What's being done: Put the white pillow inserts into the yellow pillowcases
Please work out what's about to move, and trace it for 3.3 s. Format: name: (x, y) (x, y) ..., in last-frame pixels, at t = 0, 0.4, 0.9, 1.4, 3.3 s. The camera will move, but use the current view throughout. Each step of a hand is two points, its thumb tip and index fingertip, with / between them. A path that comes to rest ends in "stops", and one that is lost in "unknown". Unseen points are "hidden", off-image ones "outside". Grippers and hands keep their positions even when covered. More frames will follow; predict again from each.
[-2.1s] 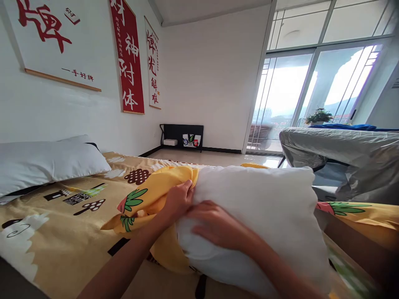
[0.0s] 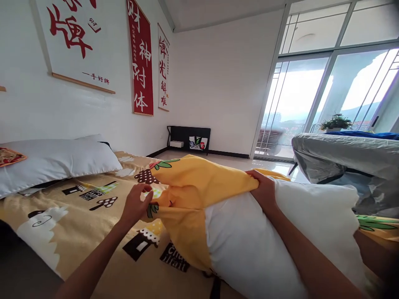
white pillow insert: (281, 237) (277, 240) (284, 236) (283, 234) (284, 228)
yellow carrot-print pillowcase: (190, 199) (188, 207) (183, 213) stops
left hand: (154, 192)/(154, 192) (179, 170)/(178, 169) (175, 172)/(173, 168) unknown
right hand: (246, 185)/(241, 178) (235, 196)/(224, 187) (183, 174)/(182, 177) (197, 158)/(201, 164) (190, 176)/(189, 179)

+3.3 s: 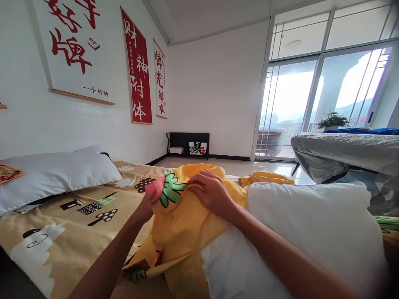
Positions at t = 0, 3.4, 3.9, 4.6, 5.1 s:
white pillow insert: (293, 237) (285, 234) (287, 234) (288, 231) (299, 237)
yellow carrot-print pillowcase: (184, 224) (177, 225) (183, 219) (188, 212) (189, 208)
right hand: (190, 184)/(189, 187) (174, 168)/(178, 177) (181, 159)/(186, 169) (184, 155)/(191, 162) (196, 152)/(208, 159)

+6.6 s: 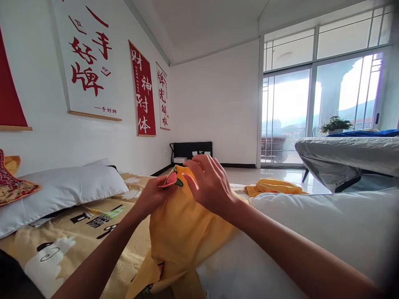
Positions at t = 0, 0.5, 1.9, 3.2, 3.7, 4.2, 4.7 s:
white pillow insert: (299, 245) (302, 246) (306, 248) (298, 247) (296, 243) (288, 242) (284, 239)
yellow carrot-print pillowcase: (184, 228) (184, 230) (188, 237) (189, 234) (189, 233) (189, 235) (184, 231)
left hand: (179, 187)/(173, 191) (152, 184)/(160, 186) (186, 200)/(178, 205) (173, 186)/(172, 185) (173, 185)/(168, 188) (168, 190)/(164, 198) (159, 181)/(159, 186)
right hand: (187, 173)/(183, 170) (178, 189)/(180, 194) (187, 196)/(187, 205) (191, 189)/(189, 197) (188, 193)/(193, 201) (177, 187)/(176, 194) (173, 184)/(175, 188)

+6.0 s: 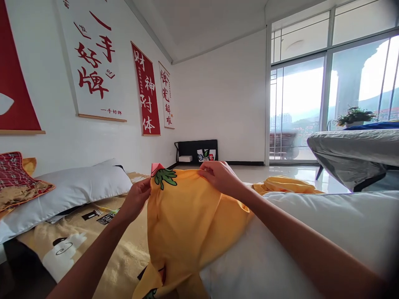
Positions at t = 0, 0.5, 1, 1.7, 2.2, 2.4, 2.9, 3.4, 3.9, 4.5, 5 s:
yellow carrot-print pillowcase: (190, 226) (191, 228) (186, 234) (186, 234) (186, 233) (186, 233) (187, 230) (188, 230) (191, 217) (188, 216) (187, 212)
right hand: (200, 170)/(203, 176) (195, 177)/(188, 181) (170, 184)/(170, 187) (171, 179)/(173, 183) (182, 178)/(182, 178) (192, 173)/(194, 182) (199, 171)/(199, 178) (203, 182)/(204, 185) (218, 163)/(226, 173) (228, 193)/(224, 194) (239, 166)/(241, 175)

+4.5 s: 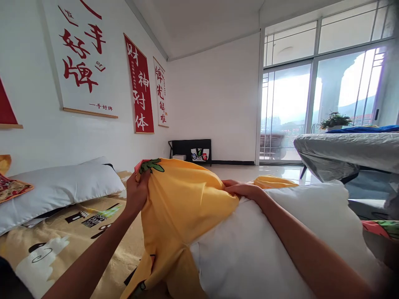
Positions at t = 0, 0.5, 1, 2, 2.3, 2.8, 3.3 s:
white pillow insert: (281, 241) (279, 241) (283, 245) (291, 255) (267, 245) (263, 234) (262, 236)
yellow carrot-print pillowcase: (178, 216) (177, 212) (178, 215) (179, 209) (170, 213) (183, 227) (182, 228)
right hand: (219, 193)/(215, 193) (230, 165)/(232, 174) (237, 172)/(252, 178) unknown

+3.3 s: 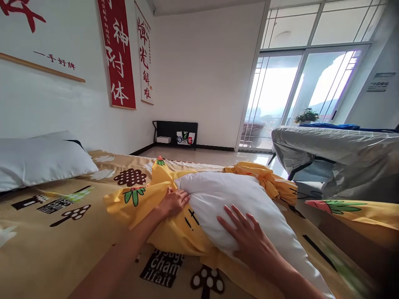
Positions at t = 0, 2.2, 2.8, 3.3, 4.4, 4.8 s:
white pillow insert: (240, 218) (229, 213) (225, 227) (231, 240) (255, 257) (282, 237)
yellow carrot-print pillowcase: (162, 212) (159, 215) (142, 205) (141, 205) (127, 206) (156, 180)
left hand: (190, 197)/(188, 201) (191, 206)/(178, 216) (188, 244)/(173, 252) (183, 177)/(189, 173) (181, 206)/(186, 203) (227, 165)/(225, 169)
right hand: (235, 242)/(217, 217) (214, 269)/(210, 268) (202, 191)/(208, 181) (200, 215)/(196, 199) unknown

